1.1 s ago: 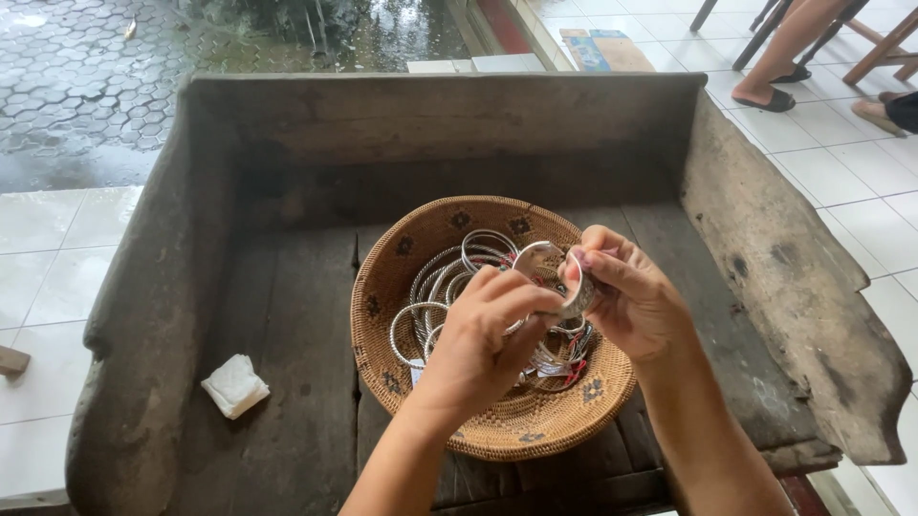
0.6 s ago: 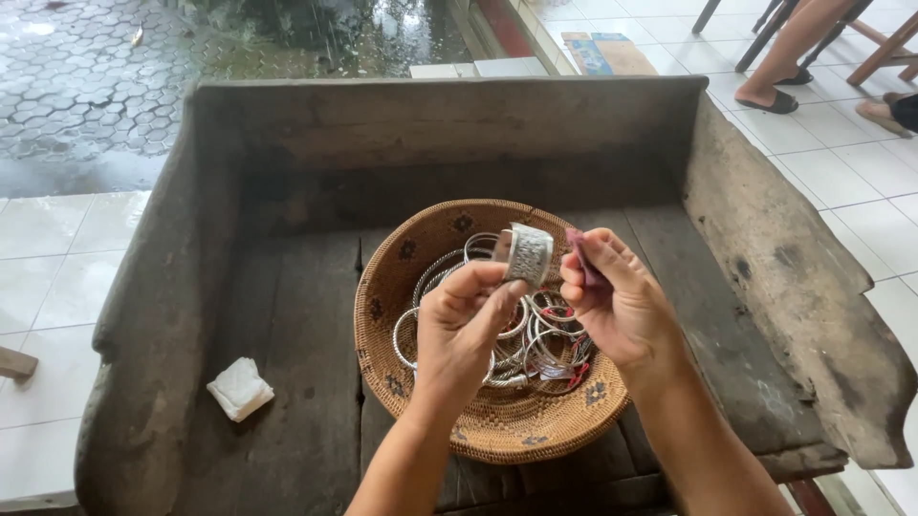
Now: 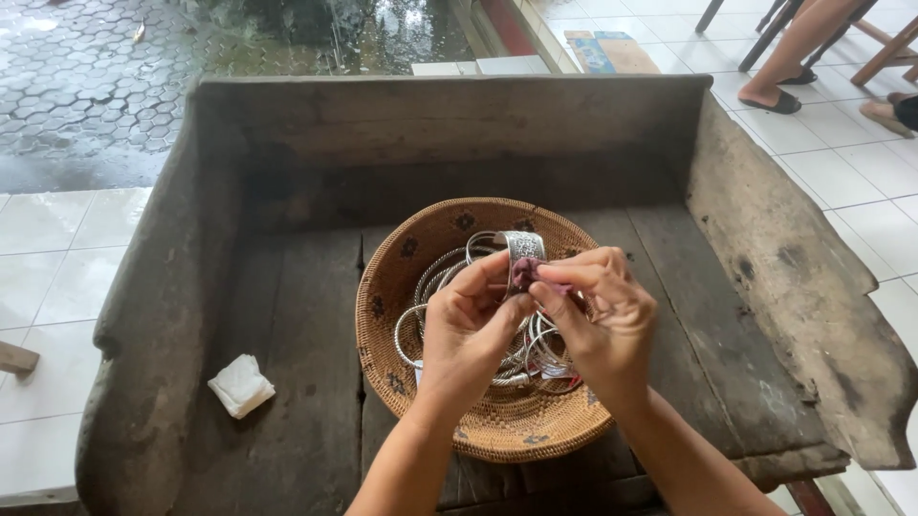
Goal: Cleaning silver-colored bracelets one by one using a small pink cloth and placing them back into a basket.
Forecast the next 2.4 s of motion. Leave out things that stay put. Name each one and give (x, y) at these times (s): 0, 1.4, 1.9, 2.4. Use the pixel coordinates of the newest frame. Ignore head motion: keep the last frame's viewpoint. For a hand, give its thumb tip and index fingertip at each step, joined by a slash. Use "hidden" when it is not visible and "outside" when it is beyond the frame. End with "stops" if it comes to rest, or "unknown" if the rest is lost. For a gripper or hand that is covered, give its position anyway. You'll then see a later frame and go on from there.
wide engraved silver cuff bracelet: (522, 258) (523, 251) (528, 259) (545, 274)
small pink cloth: (534, 275) (529, 275) (538, 265) (550, 258)
left hand: (543, 298)/(531, 252) (522, 294)/(531, 262) (538, 292)/(540, 246) (549, 309)/(558, 262)
right hand: (532, 289)/(540, 277) (526, 292)/(539, 287) (538, 280)/(547, 275) (552, 275)/(559, 268)

